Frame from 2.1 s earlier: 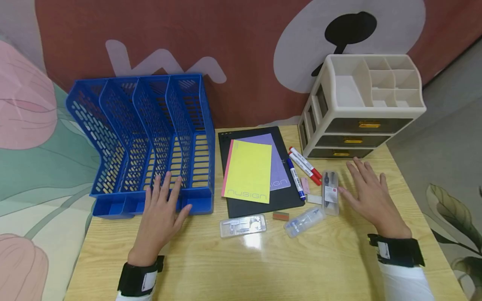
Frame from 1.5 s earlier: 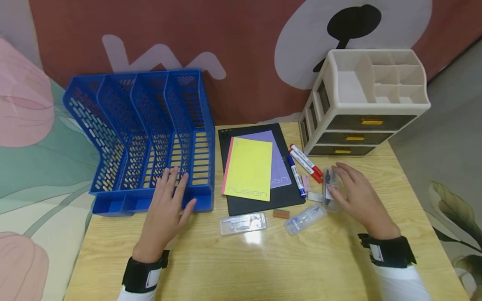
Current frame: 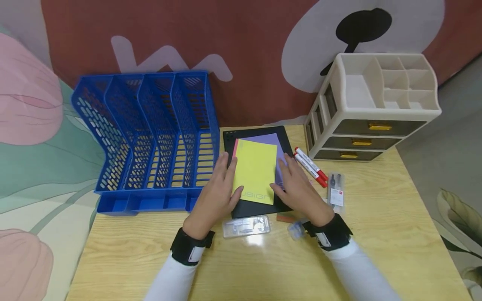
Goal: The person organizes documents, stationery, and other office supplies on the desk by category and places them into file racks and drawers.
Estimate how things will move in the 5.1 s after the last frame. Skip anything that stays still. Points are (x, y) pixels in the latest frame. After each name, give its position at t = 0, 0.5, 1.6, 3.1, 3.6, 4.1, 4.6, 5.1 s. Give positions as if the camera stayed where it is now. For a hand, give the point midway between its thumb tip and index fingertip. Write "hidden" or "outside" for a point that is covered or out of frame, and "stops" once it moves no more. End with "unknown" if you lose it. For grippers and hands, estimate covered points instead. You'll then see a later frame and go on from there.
yellow notebook with pink spine: (254, 171) (254, 170) (255, 171) (257, 169) (251, 172) (236, 176) (207, 163) (173, 151)
left hand: (241, 173) (246, 171) (246, 168) (240, 168) (241, 170) (228, 177) (202, 175) (173, 166)
right hand: (278, 172) (277, 170) (271, 175) (277, 164) (271, 163) (262, 165) (272, 163) (290, 169)

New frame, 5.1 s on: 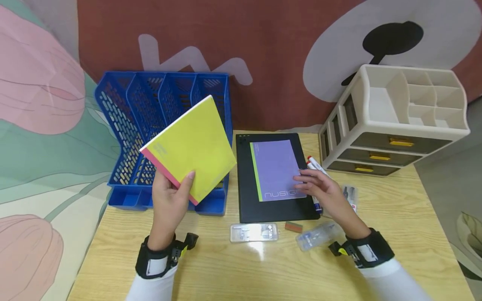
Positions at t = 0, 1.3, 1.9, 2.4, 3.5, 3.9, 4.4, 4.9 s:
yellow notebook with pink spine: (191, 150) (206, 126) (212, 122) (220, 119) (223, 127) (224, 128) stops
left hand: (190, 166) (203, 137) (207, 129) (219, 129) (225, 133) (229, 136) (225, 138) (245, 160)
right hand: (304, 178) (305, 178) (302, 182) (304, 184) (303, 187) (302, 184) (298, 177) (294, 173)

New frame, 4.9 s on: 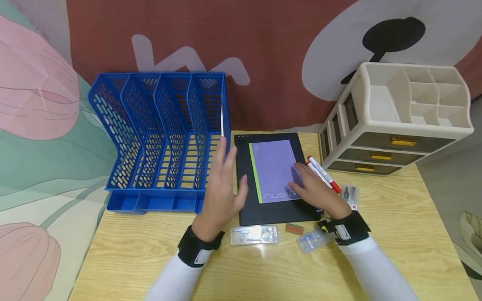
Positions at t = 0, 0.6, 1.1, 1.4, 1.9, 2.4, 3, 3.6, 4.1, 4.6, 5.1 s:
purple notebook with green spine: (276, 171) (276, 171) (273, 171) (273, 172) (271, 173) (269, 178) (274, 180) (271, 185) (263, 187) (260, 184) (248, 172)
left hand: (243, 163) (266, 179) (267, 180) (264, 173) (254, 169) (256, 169) (261, 171) (263, 177) (261, 186) (253, 189) (239, 185)
right hand: (294, 174) (296, 168) (294, 171) (294, 173) (292, 175) (291, 177) (292, 174) (288, 178) (280, 179) (276, 180) (282, 182)

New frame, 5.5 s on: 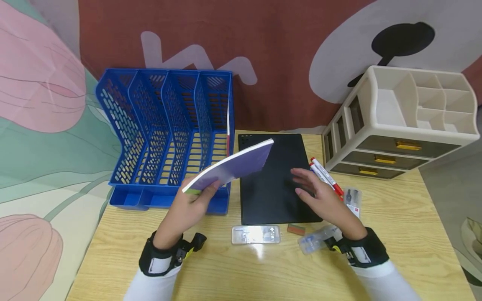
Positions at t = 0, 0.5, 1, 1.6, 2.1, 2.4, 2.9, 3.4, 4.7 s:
purple notebook with green spine: (233, 166) (201, 161) (182, 149) (193, 135) (204, 126) (211, 124) (218, 121) (220, 120) (224, 127)
left hand: (225, 177) (197, 171) (180, 156) (192, 148) (203, 136) (208, 130) (218, 131) (220, 125) (224, 140)
right hand: (296, 181) (310, 179) (321, 182) (332, 187) (337, 195) (338, 196) (318, 198) (305, 194) (302, 190)

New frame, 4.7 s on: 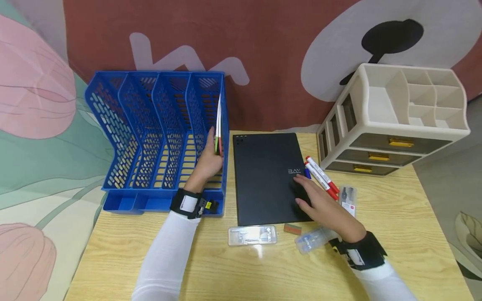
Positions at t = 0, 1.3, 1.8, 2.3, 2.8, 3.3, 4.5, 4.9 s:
black folder: (271, 177) (271, 177) (271, 177) (271, 177) (271, 175) (269, 177) (268, 162) (268, 166)
left hand: (218, 141) (255, 175) (252, 178) (249, 176) (243, 170) (252, 168) (246, 164) (246, 163)
right hand: (298, 190) (297, 184) (294, 188) (293, 192) (294, 189) (294, 188) (299, 170) (296, 175)

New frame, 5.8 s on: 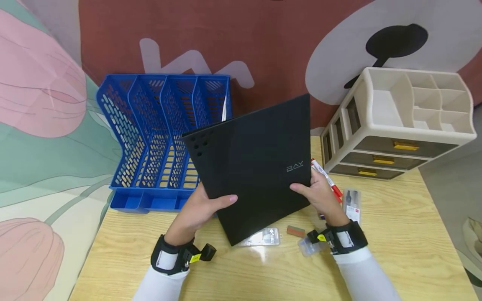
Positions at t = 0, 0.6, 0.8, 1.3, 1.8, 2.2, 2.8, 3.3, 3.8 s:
black folder: (254, 167) (240, 165) (232, 166) (208, 164) (177, 157) (161, 160) (144, 160) (121, 155) (105, 147)
left hand: (236, 183) (221, 181) (212, 181) (190, 180) (164, 185) (149, 189) (132, 191) (112, 192) (103, 179)
right hand: (292, 176) (292, 175) (304, 171) (317, 181) (314, 188) (315, 188) (324, 189) (327, 191) (331, 192)

